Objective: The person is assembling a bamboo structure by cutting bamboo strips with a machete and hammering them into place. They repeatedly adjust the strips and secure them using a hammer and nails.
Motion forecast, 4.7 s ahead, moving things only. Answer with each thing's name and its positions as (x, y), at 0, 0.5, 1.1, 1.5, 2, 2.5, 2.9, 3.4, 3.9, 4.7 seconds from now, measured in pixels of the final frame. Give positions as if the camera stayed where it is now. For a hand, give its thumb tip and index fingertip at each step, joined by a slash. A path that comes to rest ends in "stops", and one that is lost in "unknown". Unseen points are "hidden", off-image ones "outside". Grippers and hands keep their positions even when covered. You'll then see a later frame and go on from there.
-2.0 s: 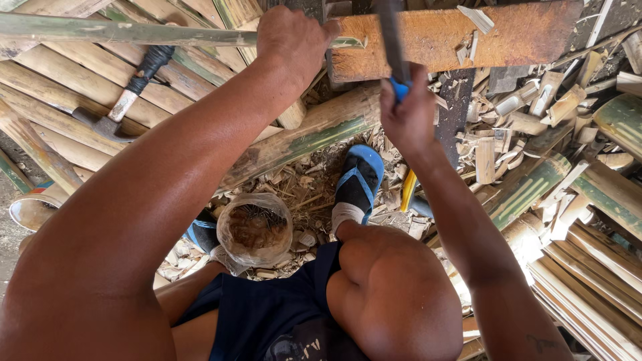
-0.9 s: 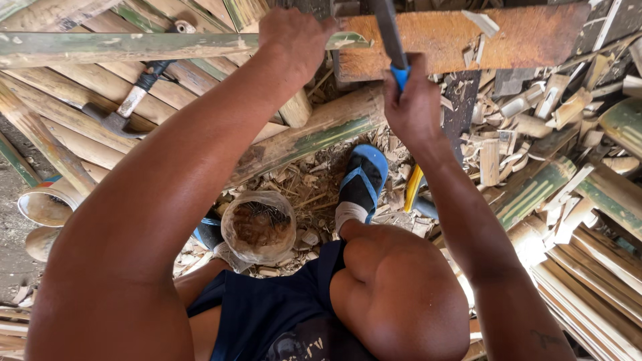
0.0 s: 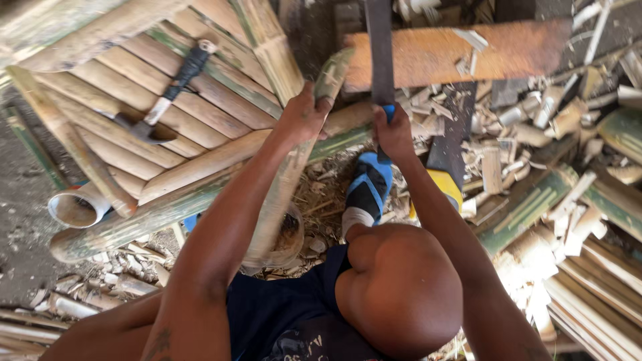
blue-handled machete: (381, 62) (387, 52) (383, 46) (373, 74) (383, 121) (368, 122) (419, 97) (464, 51) (438, 51) (409, 64)
green bamboo strip: (296, 160) (274, 101) (273, 98) (282, 112) (286, 116) (289, 120) (286, 116) (298, 103) (369, 92) (347, 120)
left hand: (328, 102)/(313, 86) (275, 81)/(234, 60) (267, 66)/(232, 45) (270, 62)/(238, 42) unknown
right hand: (377, 105)/(380, 110) (377, 109)/(382, 113) (371, 106)/(376, 110) (387, 121)/(390, 121) (416, 121)/(424, 112) (398, 118)/(404, 108) (448, 95)/(452, 87) (461, 119)/(473, 116) (418, 106)/(437, 92) (401, 123)/(409, 124)

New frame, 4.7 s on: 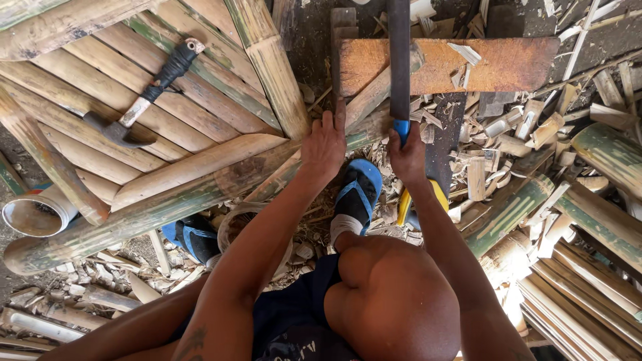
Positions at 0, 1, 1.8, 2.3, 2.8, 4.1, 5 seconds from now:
blue-handled machete: (400, 70) (426, 32) (380, 41) (449, 50) (419, 66) (376, 66) (391, 62)
green bamboo strip: (336, 125) (370, 95) (361, 100) (336, 108) (352, 155) (341, 155) (364, 158)
left hand: (335, 133)/(337, 96) (354, 133)/(352, 105) (360, 132)/(342, 115) (332, 116)/(338, 116) (353, 117)/(356, 122) (342, 115)/(344, 126) (365, 117)/(372, 129)
right hand: (390, 130)/(399, 131) (411, 87)/(428, 72) (388, 100)/(402, 89) (421, 97)/(442, 86) (404, 133)/(424, 118) (378, 119)/(392, 109) (383, 115)/(397, 106)

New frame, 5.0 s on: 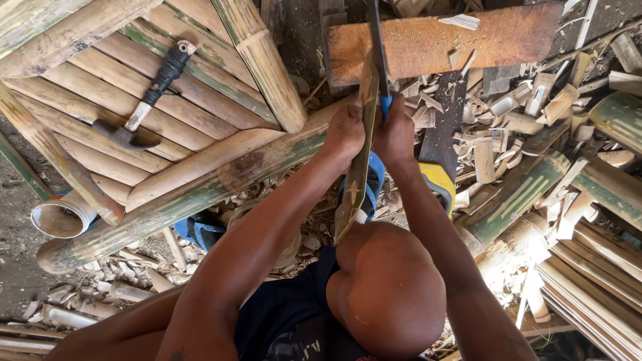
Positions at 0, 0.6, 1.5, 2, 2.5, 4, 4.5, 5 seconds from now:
blue-handled machete: (378, 52) (384, 59) (401, 71) (379, 62) (354, 68) (394, 55) (394, 53) (388, 71)
green bamboo strip: (361, 150) (348, 156) (343, 151) (334, 149) (273, 102) (241, 71) (242, 75) (320, 149)
left hand: (358, 110)/(367, 121) (352, 109)/(356, 120) (344, 114)/(349, 121) (344, 117)/(337, 120) (324, 110)/(310, 88) (232, 107)/(271, 92) (233, 109)/(268, 91) (342, 123)/(336, 110)
right hand: (375, 106)/(388, 95) (383, 116)/(393, 109) (385, 111)/(384, 108) (381, 108)/(393, 98) (384, 121)/(398, 120) (391, 102)/(410, 106) (391, 102)/(408, 105) (387, 127)/(399, 113)

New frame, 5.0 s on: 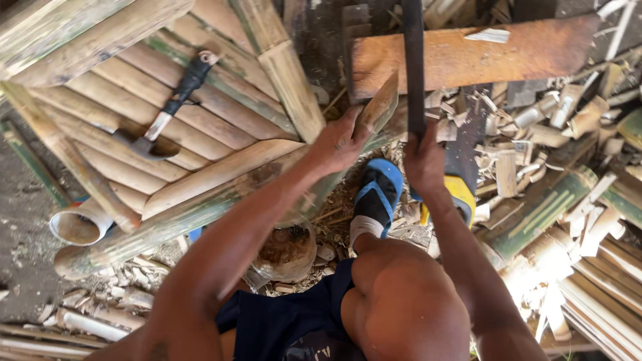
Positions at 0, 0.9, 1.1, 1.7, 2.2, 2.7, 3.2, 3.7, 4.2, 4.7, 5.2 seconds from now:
blue-handled machete: (414, 75) (401, 57) (403, 62) (411, 62) (431, 64) (379, 75) (400, 58) (403, 56) (408, 61) (407, 61) (421, 39)
green bamboo strip: (341, 155) (358, 163) (356, 163) (351, 163) (348, 157) (295, 125) (240, 98) (252, 78) (252, 69) stops
left hand: (366, 129)/(359, 115) (375, 113)/(378, 107) (372, 119)/(377, 119) (372, 117)/(378, 108) (368, 114)/(371, 110) (350, 129)/(340, 93) (277, 132)/(296, 97) (251, 120)/(287, 105) (254, 113)/(290, 103) (263, 74)/(220, 9) (282, 101)/(250, 39)
right hand: (410, 133)/(424, 119) (403, 112)/(413, 105) (403, 114)/(414, 107) (407, 109)/(418, 108) (407, 109)/(421, 104) (399, 129)/(414, 126) (409, 104)/(421, 100) (408, 102)/(424, 106) (406, 104)/(425, 108) (407, 103)/(425, 108) (417, 84)/(425, 91)

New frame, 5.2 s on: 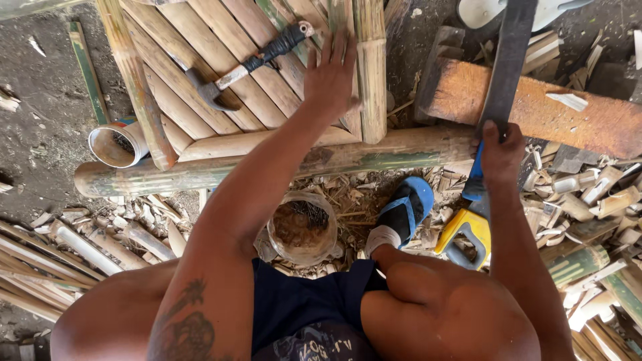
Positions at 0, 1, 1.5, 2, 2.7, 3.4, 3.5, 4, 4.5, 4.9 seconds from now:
blue-handled machete: (504, 80) (537, 107) stops
claw hammer: (248, 66) (248, 66) (248, 66) (269, 79) (359, 107) (401, 22) outside outside outside outside
left hand: (355, 94)/(352, 25) (289, 150)/(281, 113) (269, 163)/(265, 136) (293, 195)/(292, 193) (310, 213)/(308, 215) outside outside outside outside outside
right hand: (488, 120)/(492, 129) (349, 104)/(359, 71) (271, 123)/(273, 98) (287, 86)/(272, 66) (370, 133)/(379, 121) (403, 44)/(406, 28) (400, 17)/outside (405, 13)/outside (388, 30)/outside (380, 29)/outside

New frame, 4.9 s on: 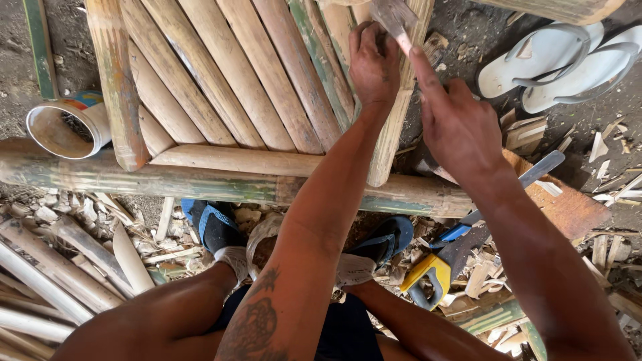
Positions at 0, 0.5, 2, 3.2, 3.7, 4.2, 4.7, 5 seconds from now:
claw hammer: (405, 44) (411, 39) (438, 58) (384, 205) (381, 209) (381, 213) (378, 218) (404, 212)
small nail: hidden hidden hidden hidden hidden hidden (319, 158) (357, 161)
left hand: (390, 33)/(384, 28) (389, 37)/(383, 33) (365, 182)/(362, 121) (276, 232)/(280, 223) (277, 240)/(291, 229) (275, 252)/(301, 272) (331, 165)/(330, 157) (361, 165)/(356, 155)
right hand: (424, 97)/(420, 47) (420, 98)/(419, 49) (427, 97)/(448, 57) (384, 218)/(394, 208) (380, 221)/(388, 209) (382, 229)/(391, 208) (383, 233)/(390, 218) (404, 229)/(411, 213)

